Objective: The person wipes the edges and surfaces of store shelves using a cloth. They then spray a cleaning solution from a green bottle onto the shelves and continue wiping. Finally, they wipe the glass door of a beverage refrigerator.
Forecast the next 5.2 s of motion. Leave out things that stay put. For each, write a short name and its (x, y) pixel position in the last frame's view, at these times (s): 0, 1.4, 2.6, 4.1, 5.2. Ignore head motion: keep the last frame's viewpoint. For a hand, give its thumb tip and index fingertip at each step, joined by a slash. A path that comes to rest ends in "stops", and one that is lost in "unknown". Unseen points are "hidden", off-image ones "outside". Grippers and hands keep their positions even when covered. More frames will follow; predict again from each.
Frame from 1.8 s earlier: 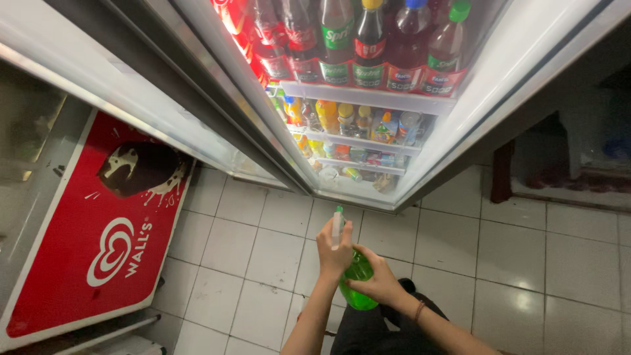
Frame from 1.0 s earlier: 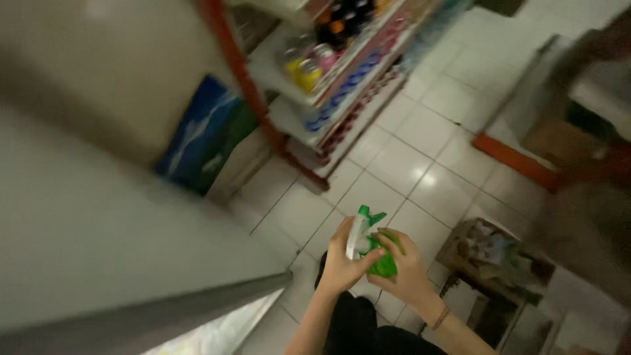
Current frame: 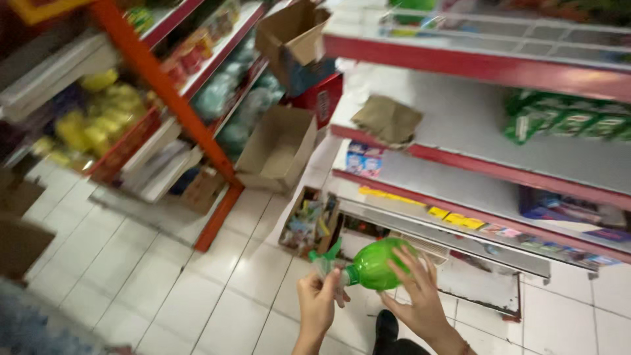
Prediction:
green spray bottle: (375, 266) (454, 119) (454, 119) hidden hidden
folded olive-brown cloth: (387, 119) (387, 119) (345, 122) outside hidden
left hand: (336, 265)/(344, 270) (419, 176)/(423, 180) (332, 131)/(332, 129) outside unknown
right hand: (380, 294)/(387, 259) (428, 199)/(438, 185) (395, 154)/(395, 151) outside unknown

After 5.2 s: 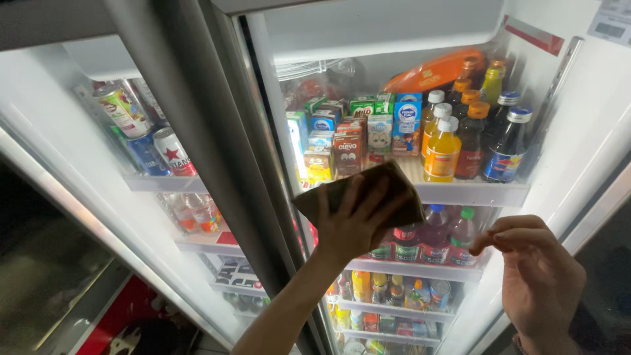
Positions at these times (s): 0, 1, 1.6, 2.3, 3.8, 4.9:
folded olive-brown cloth: (361, 201) outside (428, 1) (582, 217) (364, 326) (363, 303)
left hand: (400, 215)/(408, 183) (623, 23)/outside (469, 25)/outside (580, 258)/outside (379, 339)/(407, 337) (382, 324)/(398, 310)
right hand: (524, 249)/(496, 238) outside/(629, 168) outside outside outside outside

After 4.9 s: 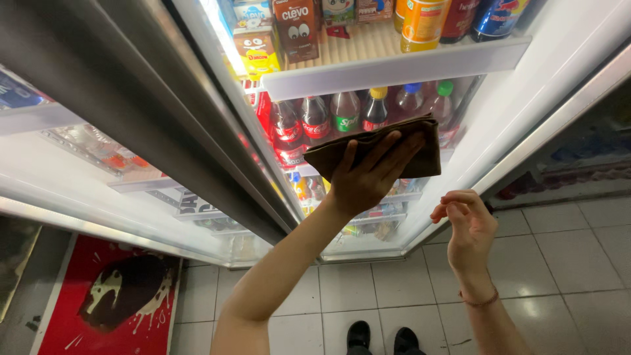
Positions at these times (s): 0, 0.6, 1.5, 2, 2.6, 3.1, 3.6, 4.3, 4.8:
folded olive-brown cloth: (380, 152) (352, 209) (406, 192) (514, 7) (459, 176) (399, 131) (385, 141) (337, 186) (363, 176)
left hand: (392, 168)/(410, 150) (360, 211)/(378, 199) (410, 198)/(434, 192) (561, 14)/outside (471, 191)/(502, 183) (418, 143)/(444, 130) (405, 154)/(424, 131) (355, 191)/(346, 177) (373, 185)/(384, 173)
right hand: (451, 203)/(442, 201) (421, 235)/(413, 235) (506, 181)/(500, 180) (539, 174)/(534, 169) (536, 187)/(536, 182) (467, 186)/(465, 181) (440, 208)/(437, 203) (432, 218)/(428, 215) (448, 238)/(445, 236)

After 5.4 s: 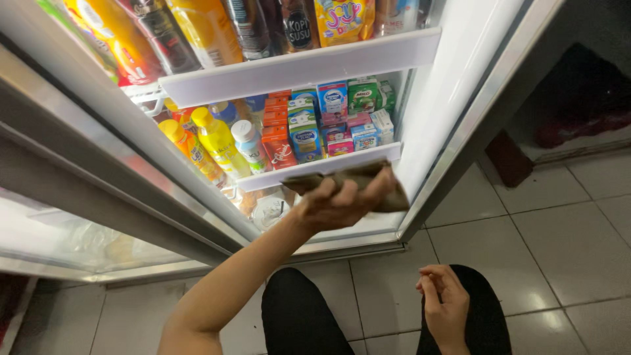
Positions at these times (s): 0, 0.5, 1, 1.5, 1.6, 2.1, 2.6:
folded olive-brown cloth: (349, 187) (357, 240) (410, 217) (397, 266) (399, 283) outside outside
left hand: (364, 193)/(376, 181) (364, 252)/(382, 244) (429, 233)/(448, 209) (402, 284)/(419, 267) (407, 299)/(420, 285) outside outside
right hand: (426, 276)/(420, 273) (433, 292)/(428, 291) (438, 304)/(431, 302) (441, 349)/(435, 345) outside outside outside

